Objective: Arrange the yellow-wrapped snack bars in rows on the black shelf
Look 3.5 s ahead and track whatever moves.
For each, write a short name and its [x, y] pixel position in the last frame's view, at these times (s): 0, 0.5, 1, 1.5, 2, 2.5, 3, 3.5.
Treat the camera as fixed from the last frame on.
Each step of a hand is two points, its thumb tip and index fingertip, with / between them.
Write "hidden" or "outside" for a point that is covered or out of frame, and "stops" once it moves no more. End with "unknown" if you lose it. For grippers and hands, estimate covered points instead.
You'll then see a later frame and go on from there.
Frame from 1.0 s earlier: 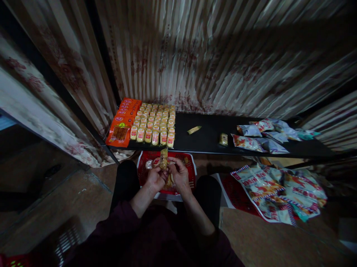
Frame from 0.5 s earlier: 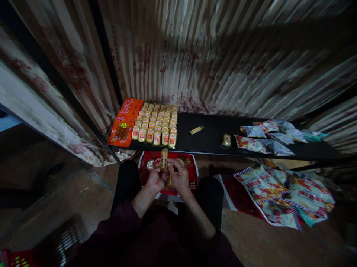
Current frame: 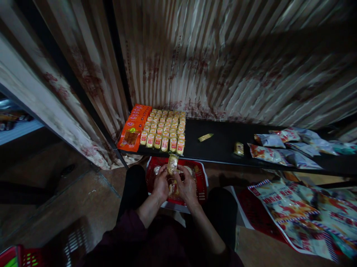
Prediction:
yellow-wrapped snack bar: [172, 164] [170, 162] [156, 154] [144, 146] [143, 140] stops
left hand: [170, 170]/[169, 167] [168, 172]/[168, 168] [158, 165]/[157, 159] [147, 154]/[144, 148] [142, 150]/[142, 143] [144, 149]/[142, 142] stops
right hand: [176, 172]/[176, 167] [173, 169]/[170, 166] [157, 159]/[155, 157] [146, 150]/[147, 147] [145, 148]/[144, 143] [148, 151]/[146, 146] [151, 152]/[148, 146] [151, 155]/[148, 147]

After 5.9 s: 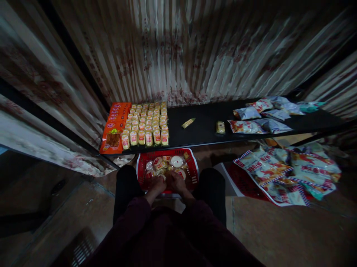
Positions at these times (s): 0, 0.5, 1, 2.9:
right hand: [172, 179]/[168, 173] [169, 177]/[169, 171] [170, 178]/[169, 176] [175, 172]/[173, 171]

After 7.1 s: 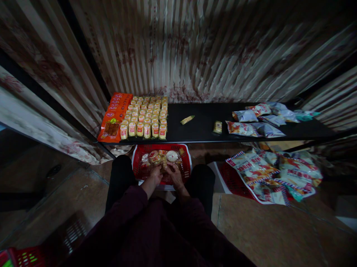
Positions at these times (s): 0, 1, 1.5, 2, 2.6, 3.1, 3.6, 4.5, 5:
yellow-wrapped snack bar: [165, 165] [168, 164] [168, 163] [170, 161] [169, 159] [166, 155] [155, 147] [148, 134] [173, 124]

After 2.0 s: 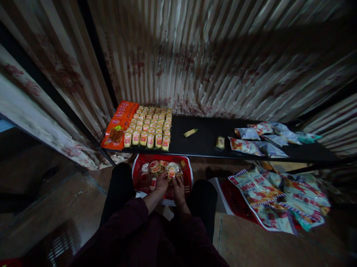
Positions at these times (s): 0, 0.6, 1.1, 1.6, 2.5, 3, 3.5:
yellow-wrapped snack bar: [171, 174] [171, 171] [167, 167] [157, 158] [152, 144] [177, 137] [183, 123]
right hand: [174, 178]/[173, 175] [172, 177]/[172, 174] [168, 172]/[169, 168] [159, 164]/[160, 158] [153, 149]/[154, 145] [180, 142]/[179, 139] [185, 127]/[184, 126]

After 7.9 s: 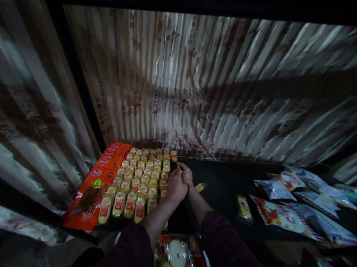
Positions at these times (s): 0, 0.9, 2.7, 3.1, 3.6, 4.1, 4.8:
left hand: [181, 180]/[183, 172] outside/[182, 245] outside [147, 263]/outside unknown
right hand: [179, 168]/[176, 164] [174, 238]/[164, 227] unknown

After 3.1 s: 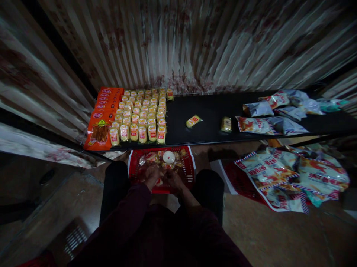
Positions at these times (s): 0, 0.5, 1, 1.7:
right hand: [163, 177]/[163, 176] [162, 177]/[161, 176] [163, 175]/[162, 165] [169, 170]/[167, 167]

